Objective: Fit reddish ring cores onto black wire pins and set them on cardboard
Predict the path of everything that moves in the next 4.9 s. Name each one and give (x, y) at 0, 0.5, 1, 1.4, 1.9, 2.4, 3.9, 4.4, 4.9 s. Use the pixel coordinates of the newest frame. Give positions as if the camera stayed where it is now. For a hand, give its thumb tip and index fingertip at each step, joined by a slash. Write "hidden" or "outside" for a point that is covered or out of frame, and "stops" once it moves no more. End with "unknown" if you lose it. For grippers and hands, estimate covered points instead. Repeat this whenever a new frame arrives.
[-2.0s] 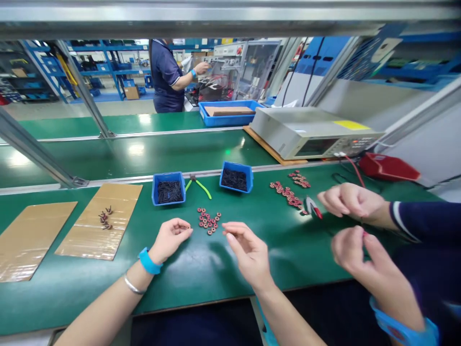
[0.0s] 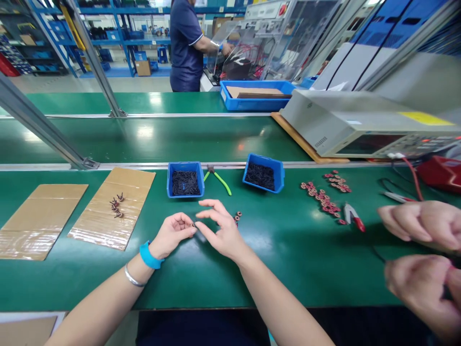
reddish ring core with wire leads: (194, 226) (189, 219) (187, 219) (183, 214) (182, 212) (185, 212) (189, 218) stops
black wire pin: hidden hidden hidden (176, 182) (186, 199) (196, 209) (191, 212) (198, 208) (196, 216)
left hand: (197, 230)/(191, 226) (190, 220)/(188, 219) (185, 216)/(184, 214) (181, 212)/(181, 211) (180, 210)/(181, 208) (185, 213)/(183, 209) (188, 216)/(187, 214) (188, 217)/(191, 217) (188, 218)/(192, 218)
right hand: (200, 224)/(197, 217) (187, 189)/(186, 181) (185, 184)/(183, 182) (184, 182)/(180, 181) (195, 199)/(192, 196) (201, 209)/(196, 207) (196, 212)/(190, 207) (207, 209)/(200, 202) (205, 213)/(199, 208)

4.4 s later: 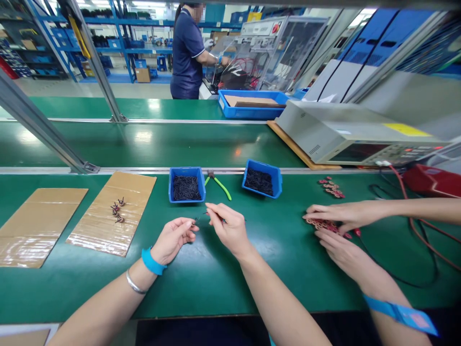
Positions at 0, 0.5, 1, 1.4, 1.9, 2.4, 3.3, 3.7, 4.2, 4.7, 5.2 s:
reddish ring core with wire leads: (194, 224) (195, 225) (194, 225) (176, 211) (181, 218) (181, 215) (186, 220) (192, 223) stops
black wire pin: (204, 213) (202, 221) (200, 224) (185, 234) (185, 234) (185, 234) hidden hidden hidden hidden hidden
left hand: (191, 222)/(194, 223) (192, 223)/(195, 223) (192, 223)/(196, 223) (174, 208)/(175, 208) (180, 214)/(182, 213) (180, 213)/(181, 212) (184, 218)/(185, 217) (189, 223)/(190, 222) stops
right hand: (210, 214)/(204, 207) (209, 218)/(202, 213) (206, 218)/(200, 211) (207, 216)/(202, 217) (188, 215)/(189, 214) (207, 217)/(206, 216) (197, 211)/(196, 207) (198, 212)/(196, 209) (198, 213)/(197, 209) (198, 214)/(197, 209) (196, 217)/(196, 213)

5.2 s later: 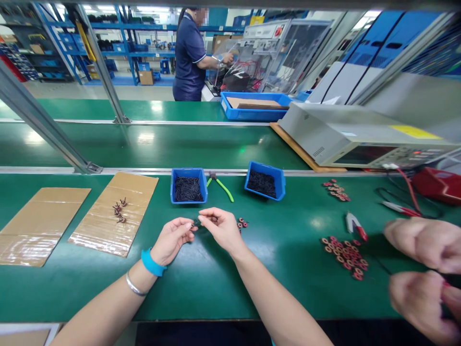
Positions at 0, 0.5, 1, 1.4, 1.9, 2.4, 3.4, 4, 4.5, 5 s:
right hand: (199, 218)/(198, 214) (201, 215)/(200, 211) (201, 215)/(199, 212) (198, 219)/(197, 214) (211, 214)/(203, 206) (196, 188)/(184, 182) (217, 221)/(208, 218) (207, 216)/(204, 218) (205, 219)/(204, 224) (207, 220)/(205, 224)

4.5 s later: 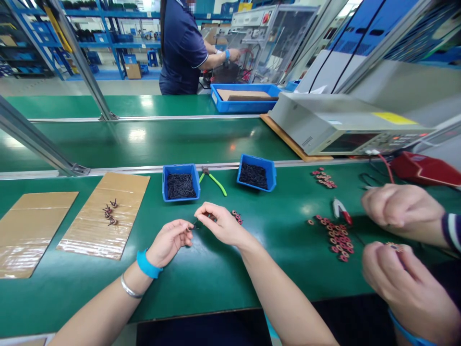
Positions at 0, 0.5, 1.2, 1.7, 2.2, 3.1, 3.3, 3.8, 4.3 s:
reddish ring core with wire leads: (191, 228) (190, 229) (169, 217) (96, 232) stops
reddish ring core: hidden hidden hidden hidden hidden (216, 237) (199, 238) (193, 235) (191, 234)
black wire pin: (195, 222) (194, 224) (168, 212) (130, 221) (98, 229) stops
right hand: (199, 216)/(198, 220) (200, 216)/(199, 221) (207, 208)/(206, 203) unknown

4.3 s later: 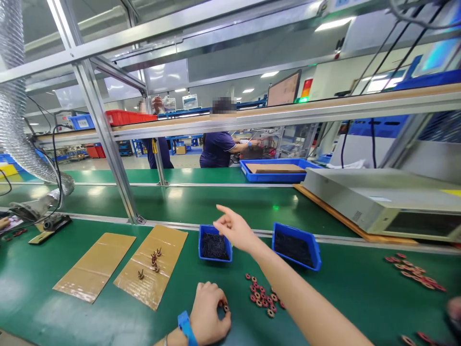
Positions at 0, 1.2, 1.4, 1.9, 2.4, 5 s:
small clear plastic bag with label: hidden (162, 224) (162, 224) (153, 228) (161, 221) outside
left hand: (225, 314)/(225, 307) (223, 300)/(210, 279) (221, 299)/(212, 284) unknown
right hand: (215, 223)/(217, 207) (198, 236)/(198, 227) (185, 243)/(182, 235) (162, 241)/(156, 239) (167, 225)/(168, 226) unknown

